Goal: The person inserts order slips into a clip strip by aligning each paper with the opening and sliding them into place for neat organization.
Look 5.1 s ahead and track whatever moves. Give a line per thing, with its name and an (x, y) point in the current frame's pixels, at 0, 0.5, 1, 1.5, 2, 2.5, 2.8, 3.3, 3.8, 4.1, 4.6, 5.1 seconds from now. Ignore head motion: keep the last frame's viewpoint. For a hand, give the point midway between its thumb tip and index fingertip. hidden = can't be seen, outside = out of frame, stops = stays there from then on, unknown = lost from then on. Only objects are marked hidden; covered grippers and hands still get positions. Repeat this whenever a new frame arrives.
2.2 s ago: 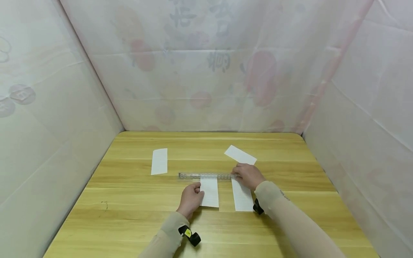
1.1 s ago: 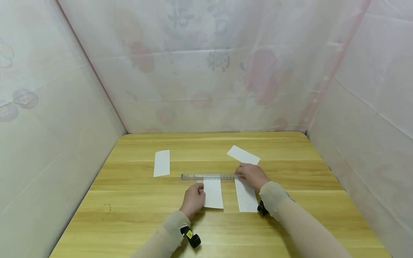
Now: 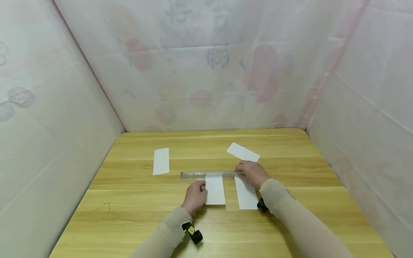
white paper order slip: (215, 190) (216, 190) (218, 190) (219, 190) (220, 189) (222, 189) (223, 189) (224, 189) (226, 189) stops
left hand: (212, 186) (214, 187) (215, 186) (216, 186) (217, 185) (219, 185) (220, 185) (220, 185) (223, 185) (223, 185) (224, 185) (225, 188)

